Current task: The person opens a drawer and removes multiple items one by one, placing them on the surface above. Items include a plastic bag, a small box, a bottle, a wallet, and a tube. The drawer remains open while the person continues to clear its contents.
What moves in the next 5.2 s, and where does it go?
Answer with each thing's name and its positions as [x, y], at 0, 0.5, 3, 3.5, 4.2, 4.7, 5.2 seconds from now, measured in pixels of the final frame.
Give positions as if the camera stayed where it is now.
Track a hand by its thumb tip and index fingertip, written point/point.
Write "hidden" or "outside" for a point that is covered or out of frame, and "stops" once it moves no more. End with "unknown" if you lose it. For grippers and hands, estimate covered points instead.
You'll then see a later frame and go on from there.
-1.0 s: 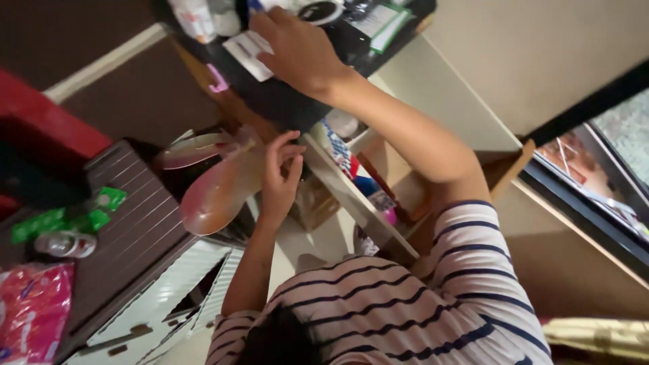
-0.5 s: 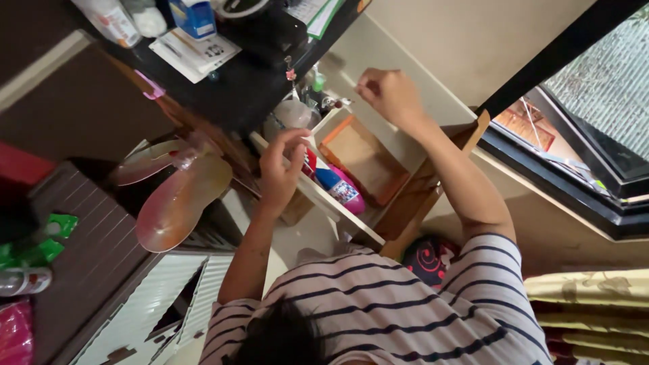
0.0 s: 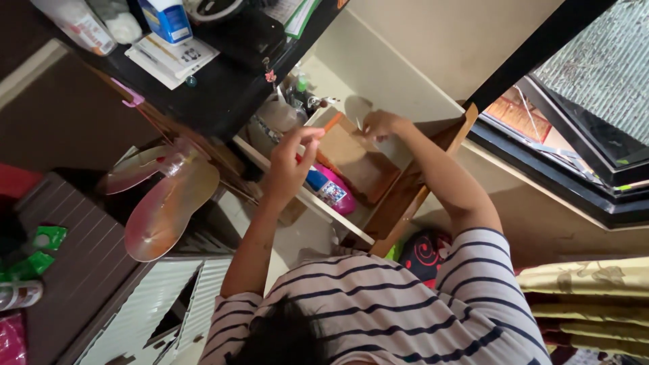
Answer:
brown wallet with orange edges: [356, 160] [358, 146] hidden hidden hidden hidden hidden
red, white and blue toothpaste tube: [315, 179] [315, 179] [315, 179] [315, 179] [315, 179] [315, 179] [316, 164]
left hand: [317, 140]/[323, 131] [313, 144]/[318, 134] [311, 148]/[316, 139] [311, 149]/[317, 142] [289, 143]/[297, 141] [272, 141]/[284, 140] [274, 143]/[282, 140]
right hand: [361, 137]/[363, 135] [362, 120]/[373, 121] unknown

